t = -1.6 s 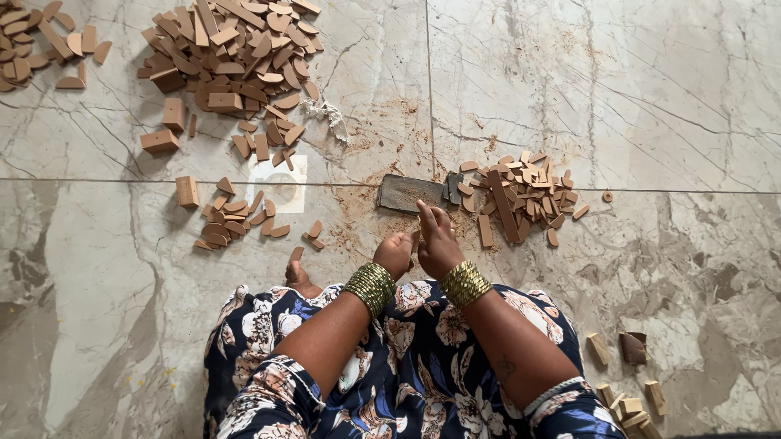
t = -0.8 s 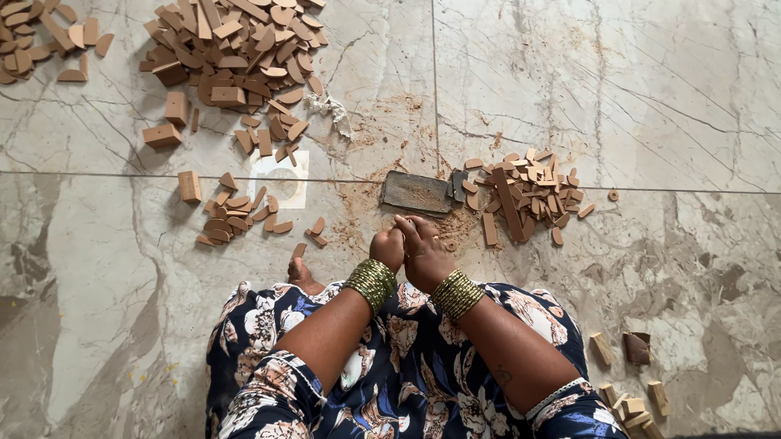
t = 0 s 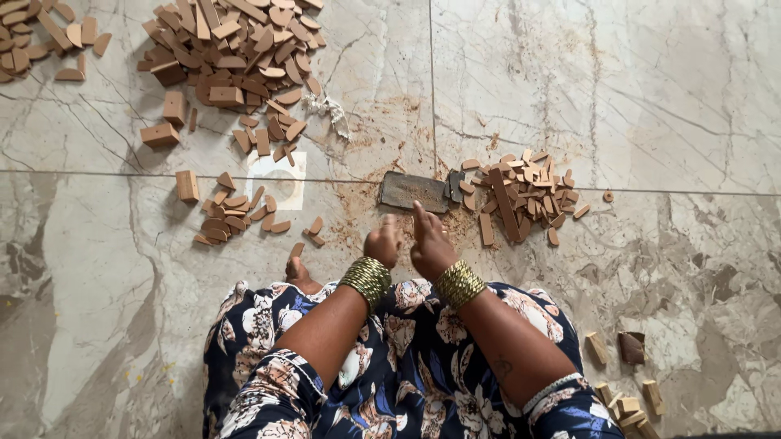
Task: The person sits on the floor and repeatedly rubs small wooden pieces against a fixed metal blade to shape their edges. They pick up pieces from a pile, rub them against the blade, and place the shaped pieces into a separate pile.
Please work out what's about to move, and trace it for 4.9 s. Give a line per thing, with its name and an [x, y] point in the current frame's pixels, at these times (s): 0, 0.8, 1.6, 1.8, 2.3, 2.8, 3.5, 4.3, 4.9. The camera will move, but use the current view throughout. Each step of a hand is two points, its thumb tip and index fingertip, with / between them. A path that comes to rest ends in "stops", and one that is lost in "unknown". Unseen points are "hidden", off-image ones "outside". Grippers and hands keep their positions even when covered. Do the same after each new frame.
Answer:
left hand: [388, 215]/[396, 244] [405, 223]/[408, 237] [404, 235]/[410, 235] [408, 235]/[414, 241] [398, 233]/[406, 229] [393, 225]/[398, 227] [397, 233]/[403, 231] [401, 240]/[406, 240] [393, 241]/[398, 239]
right hand: [423, 248]/[412, 202] [427, 244]/[421, 196] [415, 253]/[399, 214] [414, 241]/[404, 206] [407, 249]/[392, 218] [413, 247]/[392, 216] [407, 247]/[390, 220] [406, 242]/[396, 213] [408, 243]/[396, 217]

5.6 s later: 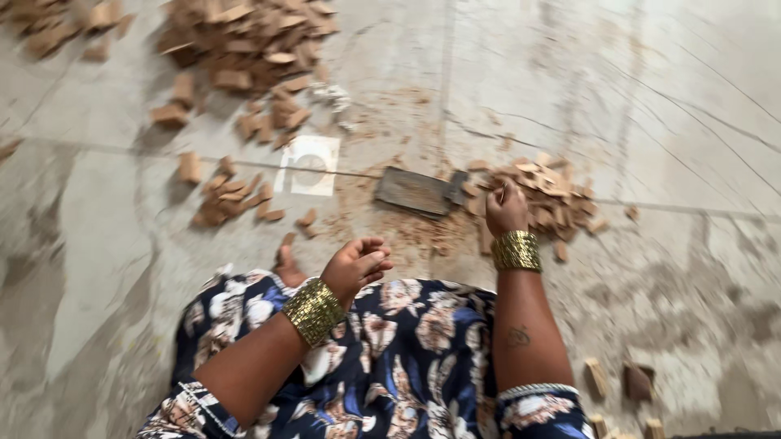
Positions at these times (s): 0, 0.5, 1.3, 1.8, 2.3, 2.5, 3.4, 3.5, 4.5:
small half-round wooden piece: [307, 217] [307, 217] [411, 239] [397, 240] [393, 238] [390, 239] [388, 239] hidden hidden
left hand: [378, 252]/[379, 243] [437, 230]/[442, 225] [449, 230]/[448, 234] [409, 242]/[410, 248] [400, 238]/[402, 242] [403, 242]/[414, 240] [392, 230]/[395, 245] [394, 233]/[400, 248] [384, 227]/[392, 224]
right hand: [492, 194]/[499, 178] [397, 244]/[382, 224] [451, 255]/[447, 240] [411, 260]/[407, 232] [407, 242]/[401, 220] [406, 239]/[389, 212] [404, 247]/[399, 214] [391, 255]/[383, 227] [399, 261]/[384, 224]

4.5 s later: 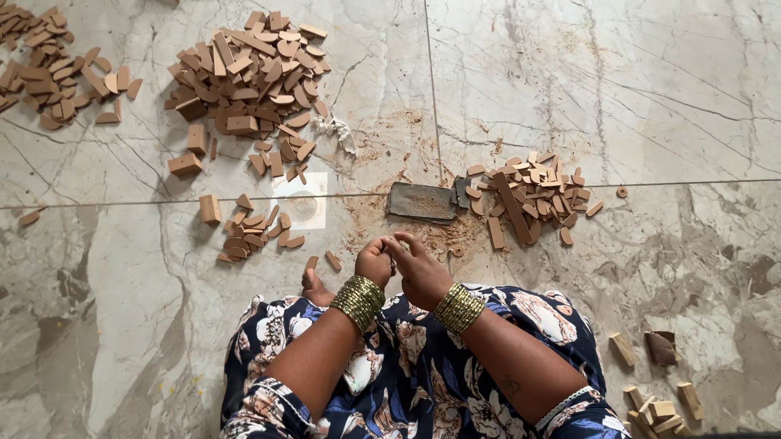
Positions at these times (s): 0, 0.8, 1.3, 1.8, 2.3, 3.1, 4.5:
left hand: [392, 243]/[399, 240] [395, 253]/[402, 253] [394, 254]/[402, 259] [393, 258]/[399, 257] [398, 256]/[405, 252] [403, 254]/[404, 252] [396, 255]/[397, 253]
right hand: [414, 271]/[394, 238] [406, 268]/[394, 235] [415, 258]/[396, 230] [413, 260]/[391, 235] [429, 261]/[403, 228] [417, 267]/[399, 232] [401, 274]/[388, 238]

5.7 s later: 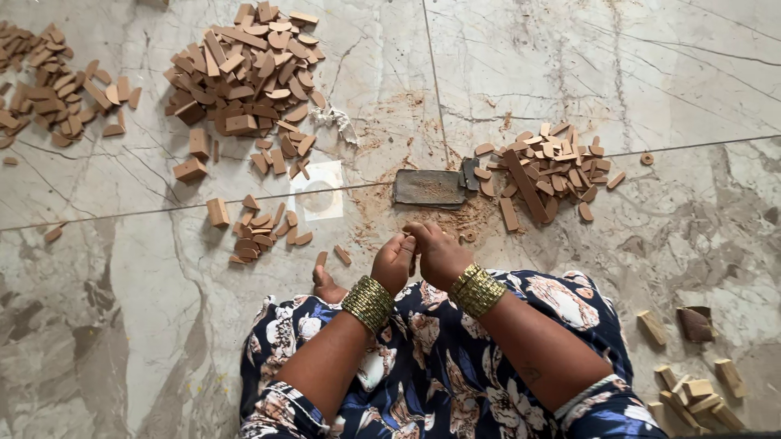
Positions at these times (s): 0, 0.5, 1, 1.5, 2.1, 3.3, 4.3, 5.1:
small half-round wooden piece: [411, 241] [403, 241] [420, 240] [435, 238] hidden hidden hidden hidden
small curved wooden piece: [304, 239] [304, 239] [304, 239] [304, 239] [304, 239] [304, 239] [440, 235] [414, 231]
left hand: [410, 237]/[417, 247] [404, 236]/[414, 242] [414, 248]/[419, 248] [436, 253]/[434, 252] [487, 251]/[483, 227] [482, 232]/[485, 222] [449, 215]/[455, 216] [416, 206]/[409, 205]
right hand: [421, 248]/[409, 231] [411, 249]/[397, 224] [418, 246]/[404, 221] [443, 242]/[435, 226] [532, 175]/[543, 151] [363, 231]/[335, 223] [468, 240]/[466, 229] [422, 231]/[413, 207]

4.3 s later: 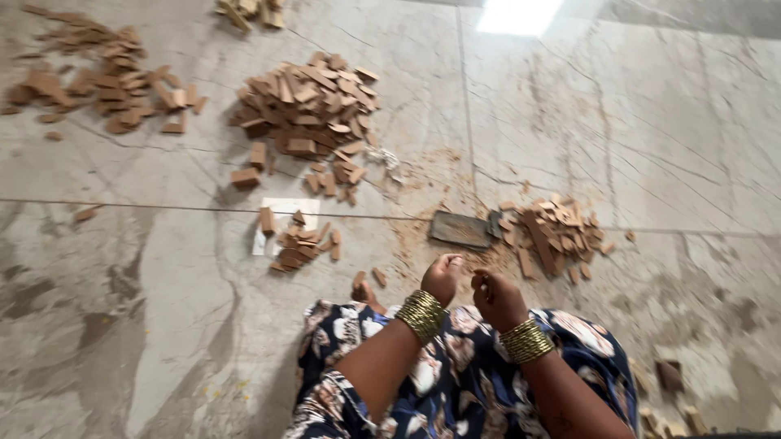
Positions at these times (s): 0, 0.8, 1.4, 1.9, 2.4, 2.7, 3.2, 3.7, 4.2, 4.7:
small curved wooden piece: [470, 272] [445, 265] [447, 276] [451, 282] [455, 288] [467, 288] [457, 288] [456, 283] [443, 283] [446, 286]
left hand: [459, 260]/[463, 263] [429, 249]/[420, 247] [424, 268]/[429, 267] [437, 292]/[437, 289] [433, 283]/[442, 284] [448, 291]/[453, 293] [447, 291]/[449, 300] [428, 275]/[439, 281] [428, 280]/[433, 289] [422, 278]/[428, 288]
right hand: [474, 285]/[472, 275] [432, 271]/[428, 248] [444, 278]/[439, 259] [446, 281]/[440, 274] [457, 276]/[451, 270] [461, 263]/[450, 266] [455, 272]/[446, 272] [446, 277]/[449, 272] [442, 287]/[438, 279] [447, 284]/[443, 277]

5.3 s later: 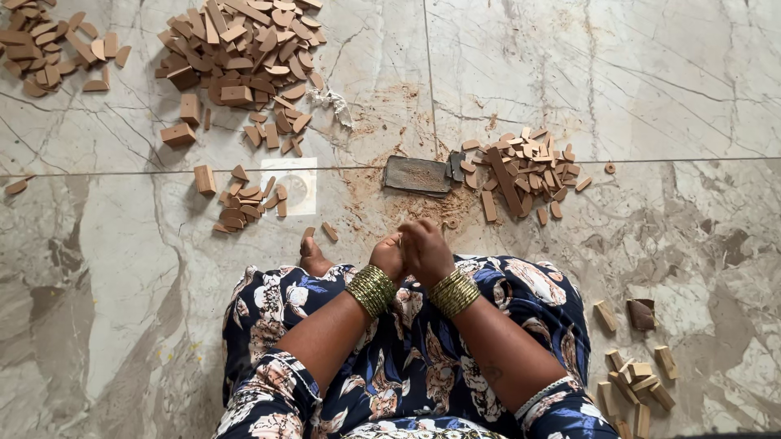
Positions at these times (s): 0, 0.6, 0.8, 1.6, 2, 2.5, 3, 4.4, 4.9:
left hand: [405, 232]/[412, 235] [401, 229]/[409, 244] [403, 226]/[415, 236] [410, 231]/[426, 249] [424, 243]/[435, 248] [410, 239]/[422, 248] [397, 240]/[410, 246] [427, 231]/[437, 226] [452, 203]/[466, 197]
right hand: [407, 235]/[405, 229] [410, 228]/[414, 226] [426, 221]/[428, 217] [416, 229]/[415, 224] [424, 222]/[422, 218] [422, 217]/[420, 216] [410, 228]/[411, 225] [473, 196]/[473, 194] [367, 217]/[357, 201]

